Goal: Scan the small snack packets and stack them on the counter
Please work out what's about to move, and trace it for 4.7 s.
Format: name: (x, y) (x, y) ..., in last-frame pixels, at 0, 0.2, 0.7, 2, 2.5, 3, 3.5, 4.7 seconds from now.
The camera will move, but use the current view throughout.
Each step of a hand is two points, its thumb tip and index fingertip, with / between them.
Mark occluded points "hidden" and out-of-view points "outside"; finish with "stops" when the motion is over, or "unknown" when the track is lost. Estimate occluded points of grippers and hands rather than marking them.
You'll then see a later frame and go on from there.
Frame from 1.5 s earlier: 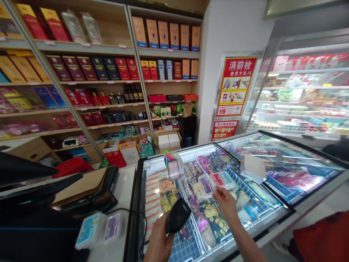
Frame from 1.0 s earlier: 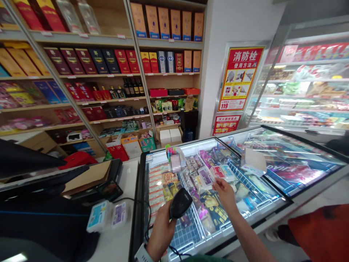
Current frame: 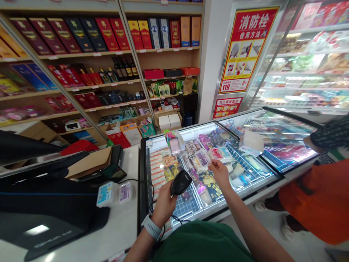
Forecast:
black handheld barcode scanner: (181, 183) (181, 183) (180, 182) (181, 183) (181, 182) (181, 182) (180, 179) (163, 187)
left hand: (175, 194)/(179, 181) (175, 195)/(179, 181) (175, 193)/(178, 180) (175, 193)/(179, 180) (175, 193)/(179, 180) (175, 193)/(178, 180) (175, 193)/(179, 180) (161, 199)/(161, 182)

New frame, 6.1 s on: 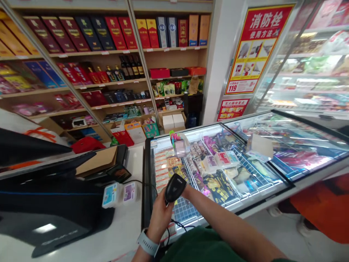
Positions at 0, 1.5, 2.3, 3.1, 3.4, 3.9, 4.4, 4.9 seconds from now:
black handheld barcode scanner: (175, 188) (181, 196) (177, 199) (176, 197) (174, 198) (176, 199) (178, 200) (177, 197)
clear packet with purple label: (210, 162) (210, 162) (208, 190) (200, 185) (198, 181) (197, 183) (196, 182) (194, 178)
left hand: (173, 198)/(171, 185) (175, 207)/(177, 192) (171, 212)/(175, 196) (170, 209)/(174, 194) (166, 210)/(171, 196) (168, 212)/(173, 196) (170, 211)/(175, 196) (170, 208)/(175, 194)

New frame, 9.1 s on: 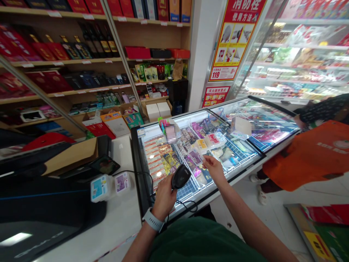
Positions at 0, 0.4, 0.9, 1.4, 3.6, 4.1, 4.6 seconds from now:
black handheld barcode scanner: (181, 177) (181, 178) (178, 171) (178, 167) (162, 177) (173, 174) (183, 171)
clear packet with purple label: (195, 156) (196, 157) (195, 157) (191, 158) (121, 180) stops
left hand: (173, 188)/(178, 175) (173, 189)/(178, 174) (172, 182)/(176, 169) (171, 179)/(174, 162) (157, 190)/(158, 172) (168, 185)/(169, 169) (177, 182)/(180, 169)

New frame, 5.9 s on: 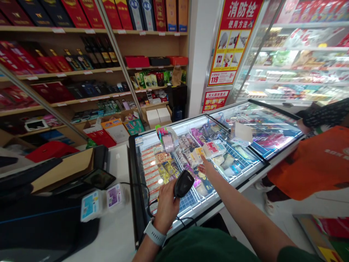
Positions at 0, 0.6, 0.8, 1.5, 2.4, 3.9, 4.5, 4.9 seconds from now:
clear packet with yellow label: (200, 152) (201, 155) (201, 157) (204, 162) (205, 174) (200, 169) (199, 164) (198, 164)
right hand: (201, 155)/(202, 161) (199, 157)/(201, 161) (199, 160)/(201, 163) (205, 167)/(207, 167) (210, 174)/(209, 174) (205, 175)/(207, 170) (204, 170)/(205, 167) (203, 170)/(205, 166)

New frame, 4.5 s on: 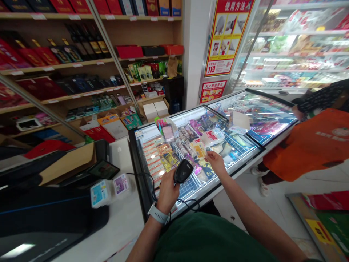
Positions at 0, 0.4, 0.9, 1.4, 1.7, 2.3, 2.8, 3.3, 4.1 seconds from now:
clear packet with yellow label: (200, 151) (198, 151) (198, 151) (195, 150) stops

